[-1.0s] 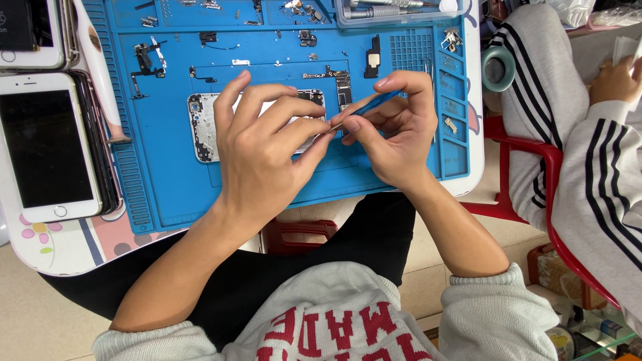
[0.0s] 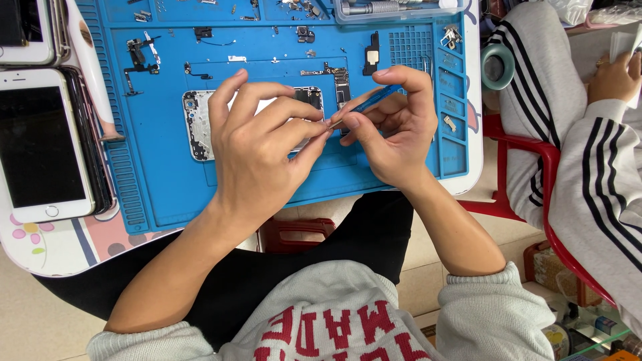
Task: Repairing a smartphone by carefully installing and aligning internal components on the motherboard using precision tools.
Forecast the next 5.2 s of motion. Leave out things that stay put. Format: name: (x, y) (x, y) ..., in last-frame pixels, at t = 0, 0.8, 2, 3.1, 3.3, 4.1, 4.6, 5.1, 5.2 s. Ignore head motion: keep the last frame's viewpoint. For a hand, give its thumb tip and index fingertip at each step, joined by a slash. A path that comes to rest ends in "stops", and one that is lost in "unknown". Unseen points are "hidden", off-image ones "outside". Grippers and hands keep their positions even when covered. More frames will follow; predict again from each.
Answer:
blue precision screwdriver: (367, 102) (345, 103) (335, 110) (333, 114) (332, 117) (334, 114) (332, 118) (334, 119) (337, 114)
left hand: (327, 120)/(321, 130) (322, 136)/(309, 120) (322, 137)/(311, 120) stops
right hand: (346, 112)/(379, 82) (332, 112)/(344, 82) (333, 112)/(332, 88) (337, 108)/(328, 92) (328, 108)/(330, 98) (334, 111)/(326, 96) (333, 110)/(330, 102) (331, 107)/(334, 97) (335, 111)/(332, 95)

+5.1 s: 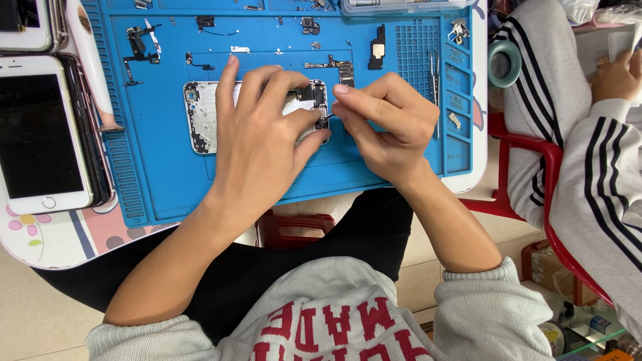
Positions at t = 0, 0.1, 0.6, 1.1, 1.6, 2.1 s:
blue precision screwdriver: (340, 112) (343, 107) (343, 107) (339, 115) (356, 110) outside
left hand: (327, 128)/(318, 114) (327, 128)/(320, 113) (327, 127)/(319, 113) (327, 128)/(318, 115) (328, 132)/(318, 105) (328, 131)/(318, 99)
right hand: (338, 100)/(341, 90) (342, 105)/(339, 87) (344, 107)/(334, 93) (335, 103)/(331, 96) (357, 108)/(363, 95) outside

